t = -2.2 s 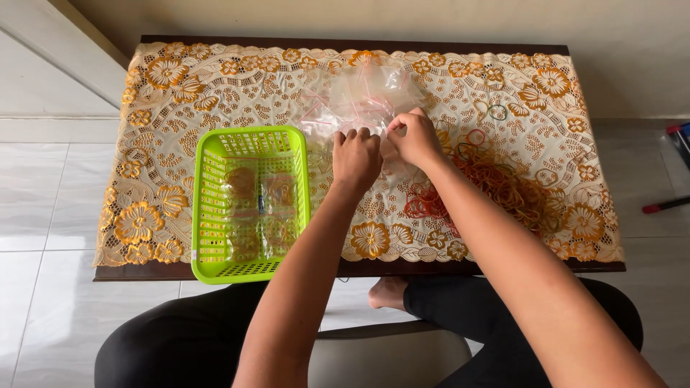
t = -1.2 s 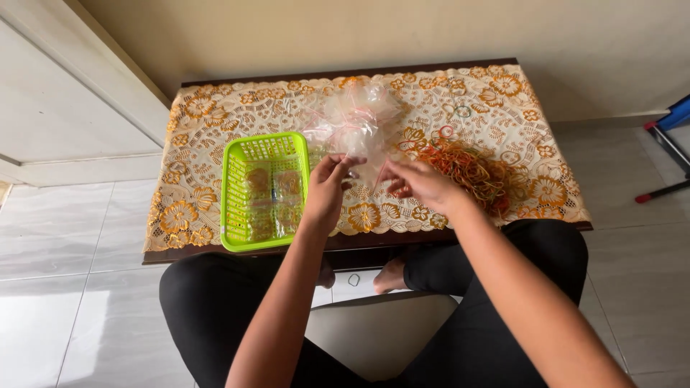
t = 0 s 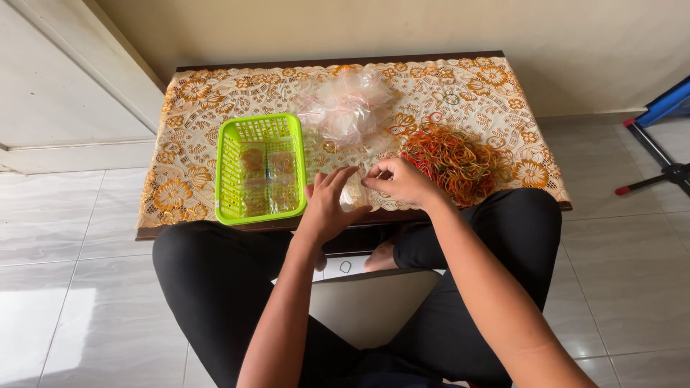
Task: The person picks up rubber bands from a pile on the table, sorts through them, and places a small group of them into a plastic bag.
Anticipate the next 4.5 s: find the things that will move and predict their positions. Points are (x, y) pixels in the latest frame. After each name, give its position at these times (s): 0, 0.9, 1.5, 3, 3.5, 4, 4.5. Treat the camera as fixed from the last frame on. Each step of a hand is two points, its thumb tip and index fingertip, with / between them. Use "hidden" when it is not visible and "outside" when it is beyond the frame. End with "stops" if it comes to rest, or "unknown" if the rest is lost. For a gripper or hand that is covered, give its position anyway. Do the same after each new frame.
small clear plastic bag: (357, 192) (353, 177) (356, 175) (357, 167) (362, 158) (358, 183) (361, 186)
left hand: (369, 211)/(357, 168) (363, 185)/(349, 153) (365, 191)/(356, 161) (345, 171)/(348, 172) (366, 183)/(358, 172) (373, 198)/(361, 162) (366, 197)/(362, 171)
right hand: (362, 183)/(366, 183) (360, 170)/(356, 170) (354, 176)/(360, 173) (371, 160)/(370, 165) (375, 155)/(370, 148) (363, 177)/(357, 174) (357, 180)/(360, 180)

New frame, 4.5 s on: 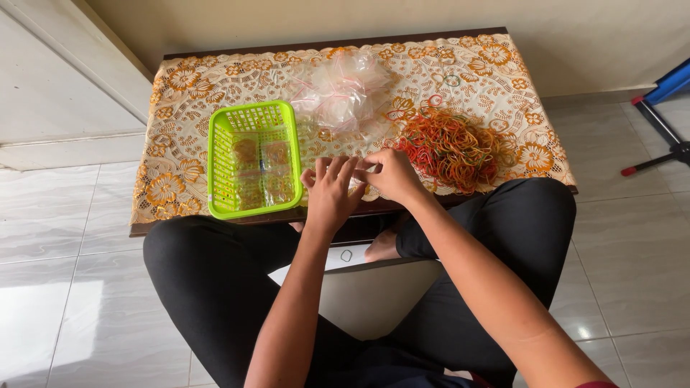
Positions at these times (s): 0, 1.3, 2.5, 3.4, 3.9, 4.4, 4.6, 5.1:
yellow rubber band: hidden hidden hidden (462, 147) (428, 144) (380, 166) (374, 169) (374, 173)
left hand: (363, 188)/(357, 161) (368, 189)/(364, 165) (372, 190)/(357, 168) (376, 192)/(360, 167) (381, 193)/(364, 166) (386, 188)/(365, 163) (383, 187)/(362, 163) (380, 189)/(361, 162)
right hand: (353, 170)/(356, 170) (367, 177)/(365, 175) (489, 158)/(491, 159) (466, 144)/(464, 143) (434, 143)/(431, 143) (387, 164)/(388, 162) (382, 168)/(383, 167) (381, 173)/(382, 172)

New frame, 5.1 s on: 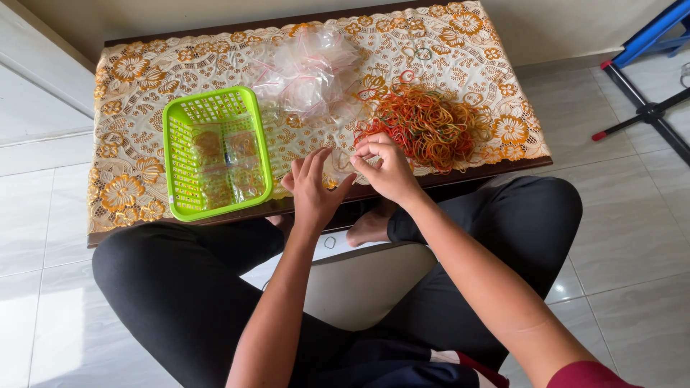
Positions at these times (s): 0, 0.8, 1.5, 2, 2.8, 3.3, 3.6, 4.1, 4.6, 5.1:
small clear plastic bag: (337, 168) (336, 171) (336, 171) (338, 172) (347, 176) (350, 179) (335, 173) stops
yellow rubber band: hidden hidden (413, 146) (390, 142) (359, 170) (355, 169) hidden hidden hidden hidden
left hand: (353, 177)/(330, 150) (356, 178)/(329, 151) (356, 177)/(329, 151) (358, 179)/(334, 151) (358, 186)/(343, 154) (364, 192)/(349, 161) (357, 178)/(333, 152) (352, 170)/(325, 149) stops
right hand: (353, 160)/(353, 159) (426, 148)/(423, 142) (416, 142)/(417, 139) (393, 139)/(391, 135) (366, 168)/(364, 163) (364, 160)/(359, 160) (395, 142)/(390, 142) (410, 144)/(412, 140) (415, 137)/(416, 135) (427, 129)/(432, 126)

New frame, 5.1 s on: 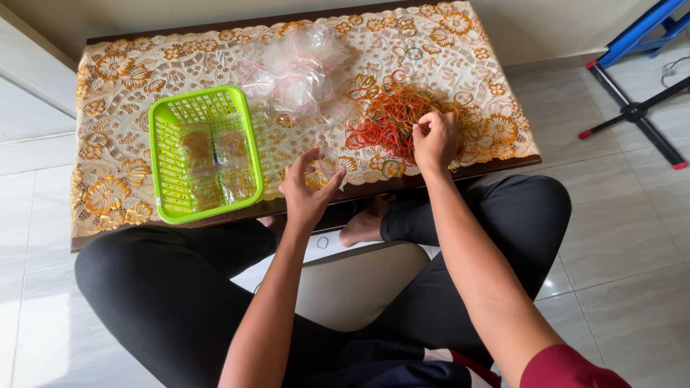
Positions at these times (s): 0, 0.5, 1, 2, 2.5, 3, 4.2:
yellow rubber band: (416, 128) (414, 124) (377, 130) (341, 157) (337, 161) hidden hidden
left hand: (345, 172)/(317, 150) (344, 173)/(317, 151) (349, 177)/(322, 151) (350, 179)/(326, 150) (350, 179)/(327, 151) (344, 174)/(316, 149) (334, 169)/(304, 145)
right hand: (418, 128)/(423, 124) (417, 122)/(418, 121) (383, 126)/(378, 125) (348, 151)/(344, 148) (345, 155)/(341, 154) (361, 137)/(359, 141) (356, 133)/(350, 126)

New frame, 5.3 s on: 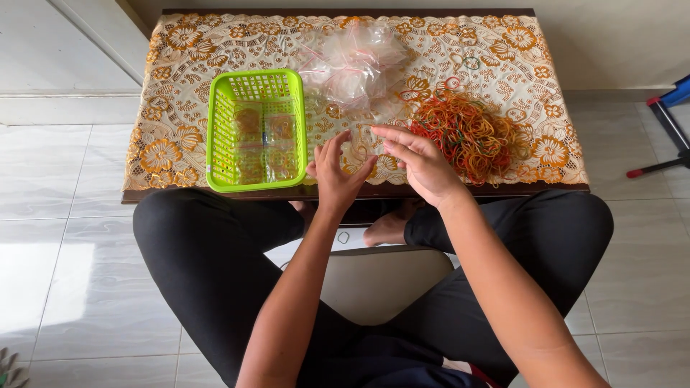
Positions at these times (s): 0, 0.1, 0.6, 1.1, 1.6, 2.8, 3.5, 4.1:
yellow rubber band: (367, 136) (366, 135) (359, 145) (360, 150) hidden hidden hidden hidden
yellow rubber band: hidden hidden hidden hidden hidden (408, 124) (376, 152) (372, 160)
left hand: (374, 158)/(349, 133) (374, 158)/(349, 134) (370, 157)/(346, 132) (371, 157)/(345, 133) (379, 159)/(352, 133) (378, 167)/(358, 138) (372, 168)/(359, 139) (376, 174)/(366, 141)
right hand: (387, 142)/(374, 130) (387, 142)/(374, 130) (371, 155)/(362, 140) (378, 152)/(368, 142) (426, 141)/(435, 126) (414, 132)/(412, 122) (383, 155)/(379, 150) (377, 159)/(375, 156)

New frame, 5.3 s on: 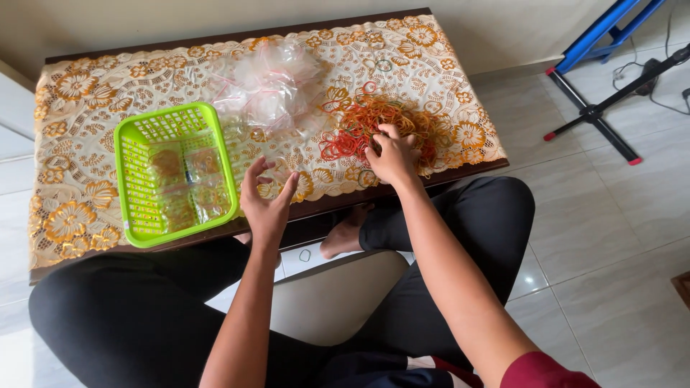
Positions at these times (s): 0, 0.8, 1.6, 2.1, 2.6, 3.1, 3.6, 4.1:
small clear plastic bag: (276, 178) (287, 180) (293, 181) (294, 181) (293, 181) (295, 181) (310, 188) (317, 187)
yellow rubber band: hidden (346, 131) (294, 173) (295, 176) (296, 176) (300, 173) (313, 182) hidden
left hand: (298, 175)/(263, 157) (305, 180)/(274, 157) (314, 186)/(281, 159) (316, 186)/(286, 159) (313, 185)/(285, 159) (313, 186)/(286, 160) (327, 197)/(308, 167) (332, 201)/(315, 168)
right hand: (367, 150)/(375, 142) (359, 131)/(351, 127) (326, 163)/(305, 166) (326, 165)/(306, 169) (324, 166)/(308, 172) (323, 169)/(312, 171) (312, 179)/(312, 173) (319, 183)/(321, 177)

